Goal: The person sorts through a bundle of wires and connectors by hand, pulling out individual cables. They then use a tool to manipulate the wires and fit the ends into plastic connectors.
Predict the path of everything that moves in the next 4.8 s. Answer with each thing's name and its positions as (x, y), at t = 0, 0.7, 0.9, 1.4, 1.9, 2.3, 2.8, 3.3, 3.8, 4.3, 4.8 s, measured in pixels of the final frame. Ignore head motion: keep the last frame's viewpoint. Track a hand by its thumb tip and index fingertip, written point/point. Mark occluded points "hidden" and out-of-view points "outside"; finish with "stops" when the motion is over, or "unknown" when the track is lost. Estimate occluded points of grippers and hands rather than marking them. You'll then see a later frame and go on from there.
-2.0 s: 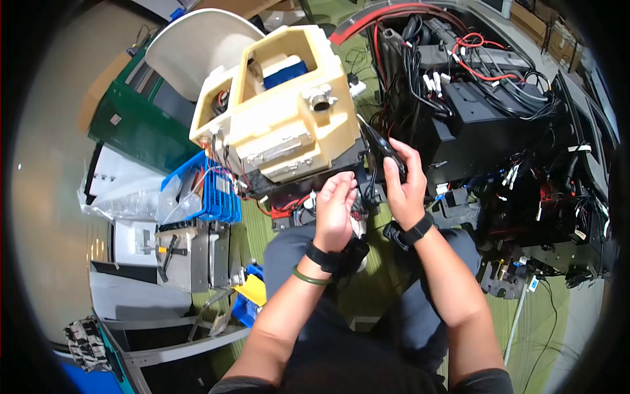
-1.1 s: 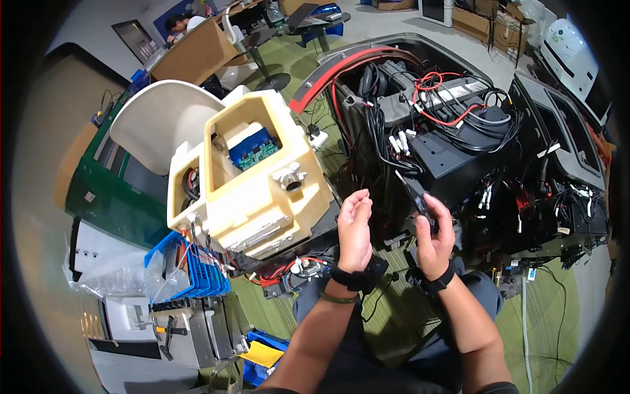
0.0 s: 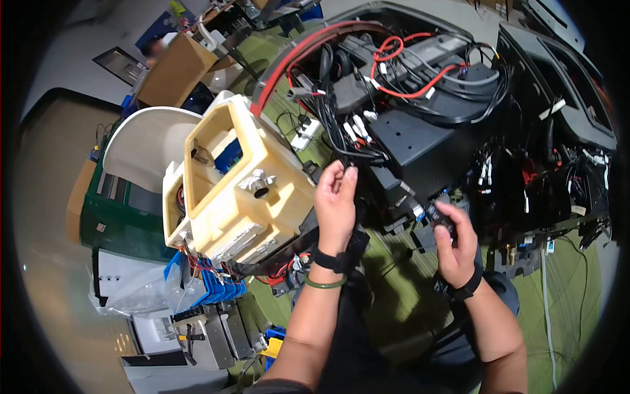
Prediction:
black-handled screwdriver: (433, 212) (451, 202) (449, 199) (438, 198) (417, 200) (427, 201) (493, 198) (529, 200) (533, 195) (536, 196) (542, 191)
looped red cable: (392, 89) (392, 89) (392, 89) (392, 89) (392, 89) (392, 89) (392, 89) (392, 89) (392, 89) (396, 80) (417, 94)
left hand: (352, 170)/(346, 161) (348, 180)/(343, 176) (339, 177)/(338, 175) (356, 186)/(344, 172) (344, 175)/(342, 171) (343, 185)/(335, 174) (471, 138)/(466, 115) (494, 125)/(487, 111) (448, 102)/(449, 88) (388, 83)/(377, 90) (440, 112)/(409, 102)
right hand: (438, 229)/(440, 207) (458, 221)/(460, 197) (454, 217)/(456, 197) (441, 219)/(443, 196) (423, 220)/(425, 198) (435, 218)/(436, 197) (496, 220)/(499, 199) (529, 220)/(532, 200) (532, 220)/(533, 199) (537, 217)/(535, 196) (541, 215)/(541, 195)

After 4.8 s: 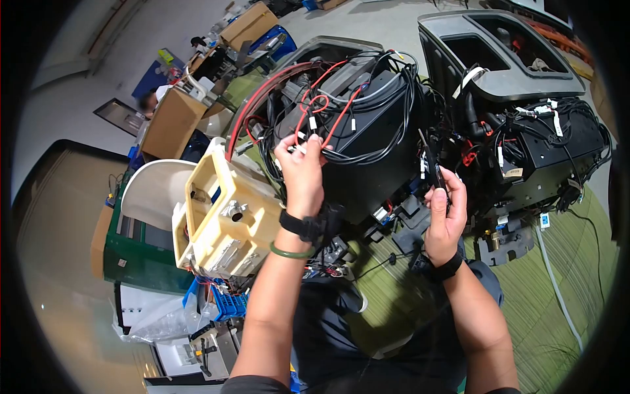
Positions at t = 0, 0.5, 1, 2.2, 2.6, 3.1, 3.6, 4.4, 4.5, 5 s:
black-handled screwdriver: (434, 167) (433, 166) (434, 160) (433, 159) (429, 161) (407, 167) (353, 184) (358, 182) (359, 182) (380, 192)
black cable with white label and angled plug: hidden hidden (345, 177) (342, 198) (327, 194) (301, 165) (298, 172) (311, 187) (312, 188) (308, 193)
black cable with white label and angled plug: hidden hidden (338, 173) (319, 184) (308, 182) (304, 187) stops
left hand: (316, 136)/(300, 134) (338, 165)/(337, 145) (350, 178)/(352, 165) (348, 198)/(344, 190) (331, 198)/(330, 187) (297, 179)/(285, 161) (297, 177)/(298, 167) (312, 201)/(306, 196) (313, 202)/(307, 196) (297, 193)/(304, 190)
right hand: (437, 190)/(439, 172) (439, 190)/(441, 170) (441, 186)/(442, 167) (436, 181)/(436, 163) (433, 183)/(433, 164) (409, 188)/(410, 170) (358, 200)/(358, 185) (364, 197)/(363, 184) (364, 197)/(364, 184) (362, 195)/(369, 196)

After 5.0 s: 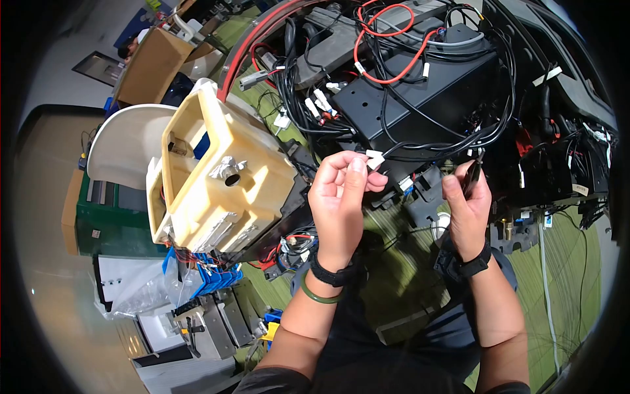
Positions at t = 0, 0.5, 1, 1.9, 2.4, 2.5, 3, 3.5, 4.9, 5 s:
black-handled screwdriver: (471, 177) (472, 156) (476, 164) (464, 180) (464, 179) (462, 179) (463, 194) (461, 211) (449, 201) (450, 199)
black cable with white label and angled plug: (376, 163) (396, 170) (387, 156) (408, 176) (419, 186) (418, 187) (383, 180) (391, 188) (407, 190) (407, 189)
black cable with white label and angled plug: (373, 154) (373, 154) (393, 150) (398, 113) stops
left hand: (355, 161)/(363, 156) (389, 184)/(386, 167) (374, 163)/(401, 168) (404, 183)/(399, 175) (391, 178)/(401, 172) (393, 172)/(402, 161) (392, 182)/(396, 169) (375, 183)/(391, 184) (395, 199)/(391, 187) (397, 200)/(392, 188)
right hand: (447, 176)/(451, 179) (459, 148)/(430, 135) (452, 145)/(434, 143) (425, 170)/(419, 172) (425, 170)/(417, 175) (427, 170)/(420, 178) (422, 181)/(414, 188) (420, 186)/(421, 178) (413, 189)/(407, 186) (414, 190)/(410, 188)

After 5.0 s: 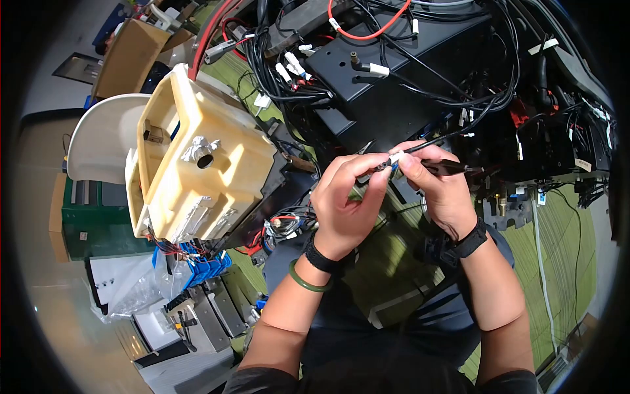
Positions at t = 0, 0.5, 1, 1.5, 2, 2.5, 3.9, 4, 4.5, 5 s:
black-handled screwdriver: (446, 168) (430, 194) (451, 177) (452, 175) (452, 173) (452, 171) (452, 171) (452, 170) (454, 167) (449, 162)
left hand: (384, 171)/(378, 156) (383, 174)/(378, 160) (382, 174)/(378, 158) (386, 174)/(389, 161) (388, 175)/(390, 160) (378, 164)/(396, 164) (380, 163)/(395, 161) (379, 162)/(395, 158) (386, 166)/(392, 152) (375, 159)/(381, 144)
right hand: (404, 158)/(399, 156) (400, 170)/(409, 158) (404, 159)/(401, 160) (409, 156)/(403, 156) (409, 155)/(404, 157) (408, 155)/(404, 156) (407, 153)/(403, 157) (409, 153)/(404, 156) (413, 151)/(408, 158) (412, 160)/(411, 165)

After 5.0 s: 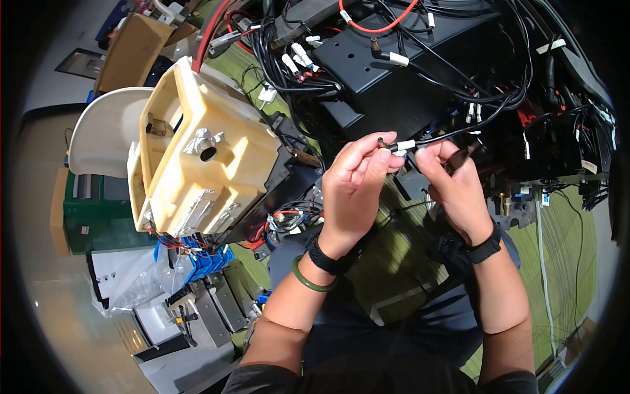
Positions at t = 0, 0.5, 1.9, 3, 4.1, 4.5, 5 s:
black-handled screwdriver: (459, 159) (416, 157) (440, 134) (440, 135) (450, 127) (453, 124) (456, 122)
black cable with white label and angled plug: (405, 145) (394, 134) (398, 138) stops
black cable with white label and angled plug: (399, 59) (399, 59) (399, 59) (401, 85) (419, 115) (417, 115) (415, 112)
left hand: (384, 153)/(389, 138) (371, 148)/(378, 130) (367, 75)/(340, 51) (393, 100)/(386, 91) (412, 141)/(420, 127) (416, 147)/(420, 128) (419, 150)/(421, 130)
right hand: (421, 155)/(420, 161) (434, 171)/(425, 163) (443, 151)/(443, 139) (445, 155)/(445, 139) unknown

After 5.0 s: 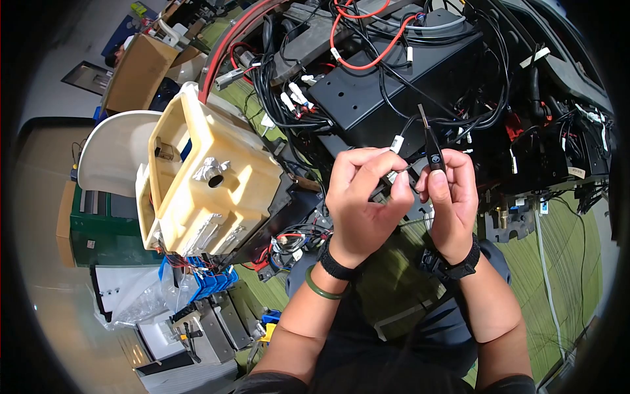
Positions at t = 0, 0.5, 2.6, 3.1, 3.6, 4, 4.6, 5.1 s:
black-handled screwdriver: (433, 151) (435, 149) (413, 157) (413, 157) (407, 163) (410, 163) (404, 173) (388, 176)
black cable with white label and angled plug: (397, 144) (393, 147) (379, 138) (379, 138) (377, 138) (375, 109) stops
left hand: (401, 178)/(400, 161) (386, 161)/(390, 162) (333, 141)/(364, 138) (360, 153)/(360, 134) (368, 159)/(355, 135) (293, 148)/(294, 136) (302, 148)/(291, 137) (298, 146)/(292, 143)
right hand: (436, 175)/(432, 159) (437, 174)/(435, 157) (419, 178)/(418, 165) (419, 179)/(418, 165) (413, 181)/(411, 171) (422, 176)/(414, 171) (420, 173)/(406, 171) (400, 181)/(391, 174)

